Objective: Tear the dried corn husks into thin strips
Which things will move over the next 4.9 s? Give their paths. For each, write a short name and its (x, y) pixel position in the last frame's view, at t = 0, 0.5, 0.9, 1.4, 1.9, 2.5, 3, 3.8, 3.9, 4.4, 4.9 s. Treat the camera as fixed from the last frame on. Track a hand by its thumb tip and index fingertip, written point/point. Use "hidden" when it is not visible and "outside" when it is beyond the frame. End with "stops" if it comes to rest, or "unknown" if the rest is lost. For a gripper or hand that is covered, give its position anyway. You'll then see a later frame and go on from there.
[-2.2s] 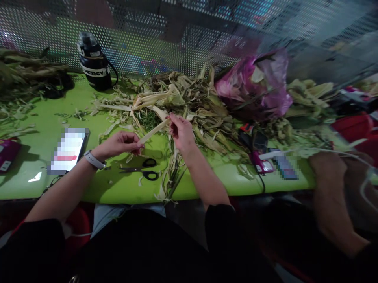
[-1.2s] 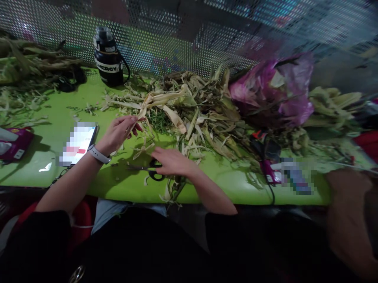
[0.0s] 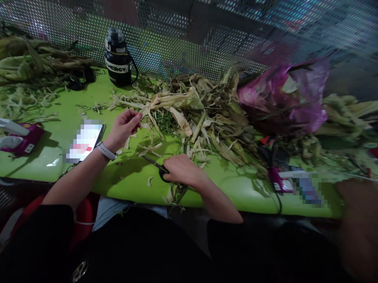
pale corn husk strip: (136, 124) (133, 124) (143, 121) (150, 127) (145, 128) (158, 121) (166, 125) (159, 139) (162, 141) (154, 127) (149, 120)
black-handled scissors: (157, 165) (164, 158) (168, 140) (170, 136) (174, 128) (187, 114) (205, 108) (187, 121) (189, 121) (192, 115) (166, 136)
left hand: (144, 115)/(139, 119) (140, 112)/(136, 117) (147, 117)/(141, 122) (153, 126)/(148, 129) (148, 124)/(145, 116) (139, 118)/(135, 113) (148, 126)/(144, 121) (162, 141)/(163, 142) (163, 144)/(165, 143) (157, 131)/(154, 134) (150, 122)/(153, 129)
right hand: (168, 173)/(169, 172) (174, 166)/(174, 161) (165, 149)/(174, 144) (166, 144)/(177, 142) (175, 135)/(180, 135) (178, 124)/(183, 121) (188, 123)/(190, 121) (171, 141)/(171, 133) (172, 139)/(173, 132) (172, 135)/(180, 128) (163, 149)/(170, 143)

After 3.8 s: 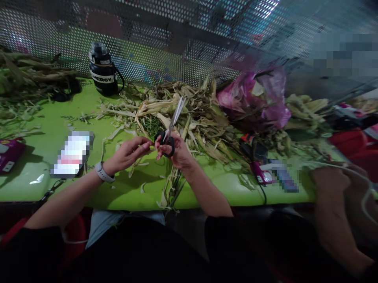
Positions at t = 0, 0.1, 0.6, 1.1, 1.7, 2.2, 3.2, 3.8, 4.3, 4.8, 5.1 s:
pale corn husk strip: (148, 146) (151, 148) (142, 135) (137, 129) (141, 132) (142, 133) (138, 142) (144, 142) (141, 135) stops
black-handled scissors: (171, 128) (173, 128) (176, 123) (155, 143) (154, 145) (154, 144) (155, 140) hidden hidden hidden hidden
left hand: (151, 148)/(153, 149) (153, 151)/(154, 149) (145, 139)/(144, 141) (138, 131)/(142, 137) (141, 136)/(145, 143) (140, 136)/(144, 144) (144, 136)/(142, 137) (143, 133)/(144, 136) (149, 142)/(140, 143) (148, 140)/(139, 133) (148, 141)/(142, 131)
right hand: (159, 148)/(159, 140) (160, 146)/(161, 139) (160, 142)/(167, 134) (153, 155)/(160, 149) (152, 156)/(157, 152) (151, 157)/(157, 152) (159, 147)/(162, 144) (145, 152)/(147, 152) (145, 149)/(146, 149) (145, 147)/(148, 147) (146, 146)/(149, 147)

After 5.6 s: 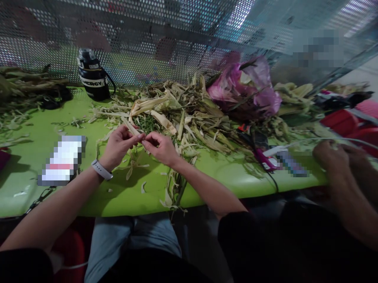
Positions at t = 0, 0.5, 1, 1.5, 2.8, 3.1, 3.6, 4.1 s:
pale corn husk strip: (133, 129) (137, 129) (136, 129) (136, 128) (142, 143) (145, 117) (139, 114) (136, 118)
left hand: (144, 136)/(139, 130) (142, 133)/(138, 131) (140, 130)/(139, 133) (138, 127)/(138, 135) (134, 127)/(130, 129) (142, 129)/(141, 130) (144, 133)/(144, 137) (144, 132)/(144, 141)
right hand: (141, 143)/(144, 145) (144, 138)/(145, 137) (143, 146)/(138, 144) (142, 144)/(141, 144) (152, 146)/(158, 149) (148, 131)/(152, 139) (143, 138)/(146, 144) (146, 144)/(143, 141)

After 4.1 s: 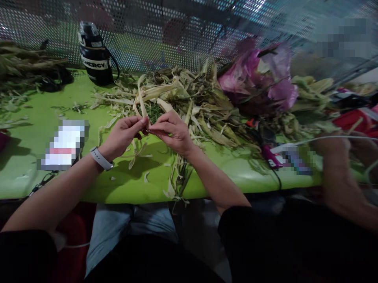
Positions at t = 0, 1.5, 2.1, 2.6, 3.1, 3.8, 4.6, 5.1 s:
pale corn husk strip: (142, 102) (153, 116) (155, 116) (156, 117) (153, 114) (143, 106) (142, 112) (144, 112)
left hand: (151, 119)/(149, 129) (155, 131)/(150, 138) (156, 133)/(151, 139) (157, 135)/(151, 140) (157, 130)/(151, 137) (152, 124)/(152, 130) (157, 132)/(154, 134) (157, 136)/(152, 133)
right hand: (152, 132)/(148, 129) (152, 138)/(152, 138) (153, 138)/(153, 138) (151, 140)/(154, 140) (152, 138)/(150, 136) (154, 126)/(155, 126) (155, 123)/(161, 124) (155, 130)/(158, 135)

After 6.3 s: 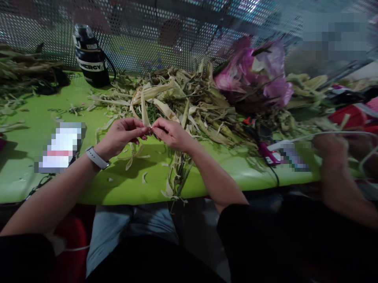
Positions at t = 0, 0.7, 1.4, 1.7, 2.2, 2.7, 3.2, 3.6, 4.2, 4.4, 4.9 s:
right hand: (152, 130)/(154, 135) (152, 132)/(151, 132) (153, 128)/(153, 127) (153, 127)/(154, 126) (153, 128)/(153, 119) (152, 130)/(152, 118) (153, 127)/(152, 117) (153, 129)/(151, 128) (154, 131)/(151, 130) (153, 130)/(151, 131) (151, 126)/(154, 127)

